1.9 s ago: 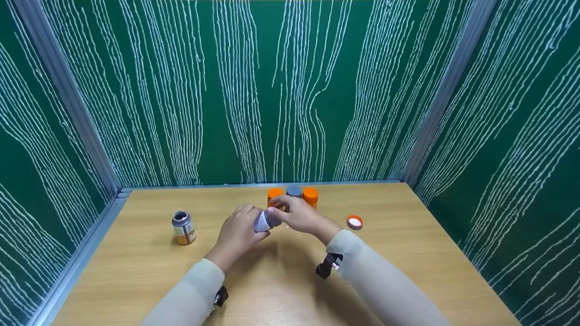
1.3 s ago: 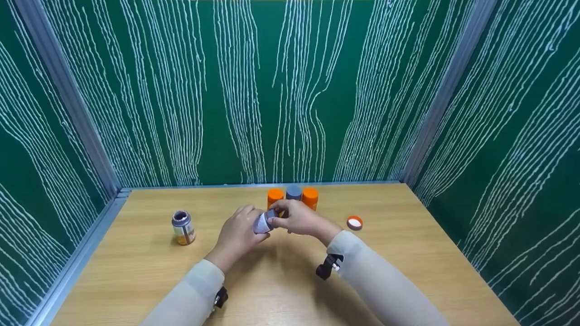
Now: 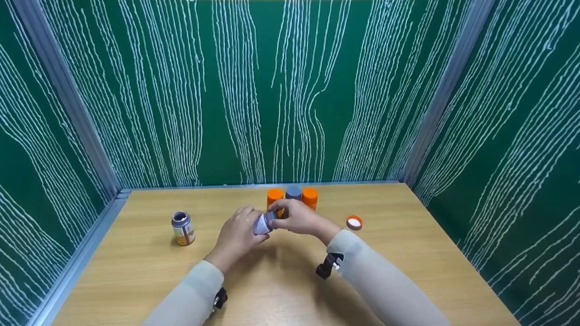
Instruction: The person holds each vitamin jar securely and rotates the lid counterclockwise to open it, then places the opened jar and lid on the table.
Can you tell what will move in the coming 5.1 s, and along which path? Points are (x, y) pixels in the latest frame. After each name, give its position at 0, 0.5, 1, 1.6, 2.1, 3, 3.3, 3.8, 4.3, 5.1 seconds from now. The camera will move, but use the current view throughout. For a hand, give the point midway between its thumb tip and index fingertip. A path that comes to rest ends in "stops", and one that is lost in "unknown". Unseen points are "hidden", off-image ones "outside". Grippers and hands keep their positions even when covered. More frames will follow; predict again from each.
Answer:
grey vitamin jar with dark contents: (183, 229) (183, 229) (183, 229) (183, 229) (183, 229) (183, 229) (183, 229) (183, 229) (183, 229) (173, 221)
grey vitamin jar with yellow pills: (261, 225) (261, 224) (261, 224) (260, 223) (259, 224) (247, 223) (231, 226) (216, 231) (208, 232) (190, 230)
grey and orange lid with white liner: (271, 218) (273, 220) (271, 219) (271, 217) (269, 218) (281, 210) (300, 204) (337, 194) (376, 213) (375, 229)
left hand: (278, 224) (279, 223) (279, 224) (278, 223) (276, 224) (263, 222) (245, 223) (228, 228) (220, 231) (202, 227)
right hand: (280, 217) (279, 209) (280, 214) (280, 216) (278, 216) (288, 210) (305, 203) (348, 193) (386, 210) (381, 229)

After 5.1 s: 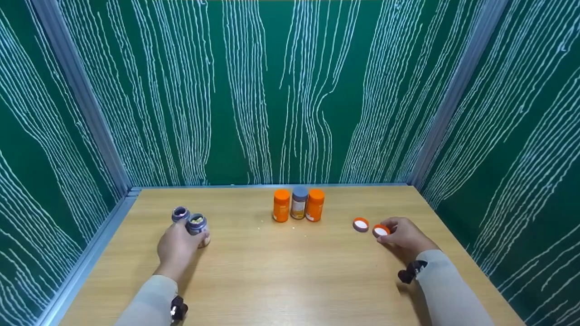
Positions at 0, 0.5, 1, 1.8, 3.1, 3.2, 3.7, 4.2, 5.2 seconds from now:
orange vitamin jar: (281, 209) (281, 209) (281, 209) (281, 209) (282, 214) (281, 215) (278, 220) (270, 216) (270, 219)
orange lid with white liner: (282, 194) (282, 194) (282, 194) (282, 194) (281, 202) (280, 203) (276, 207) (277, 206) (279, 213)
left hand: (209, 225) (205, 225) (225, 210) (275, 206) (290, 211) (290, 213) (287, 217) stops
right hand: (389, 232) (382, 230) (377, 203) (324, 187) (290, 202) (290, 205) (286, 211) (285, 206) (288, 200)

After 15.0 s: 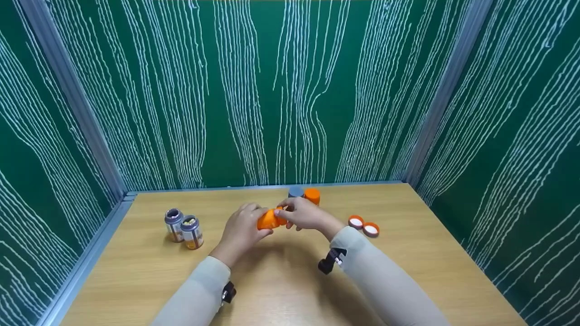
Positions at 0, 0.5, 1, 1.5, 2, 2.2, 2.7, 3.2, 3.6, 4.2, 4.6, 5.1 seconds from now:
orange vitamin jar: (266, 220) (267, 220) (267, 220) (266, 221) (265, 221) (266, 221) (263, 220) (247, 227) (238, 233) (230, 237) (224, 236) (218, 236)
orange lid with white liner: (280, 216) (280, 215) (281, 217) (278, 216) (278, 215) (281, 215) (287, 212) (309, 207) (332, 205) (366, 210) (383, 217) (383, 222)
left hand: (283, 220) (283, 220) (283, 220) (282, 220) (282, 221) (282, 220) (277, 220) (260, 226) (251, 229) (241, 232) (236, 233) (229, 238)
right hand: (287, 210) (288, 215) (286, 207) (286, 211) (288, 215) (289, 217) (295, 213) (317, 203) (342, 203) (377, 208) (394, 216) (395, 221)

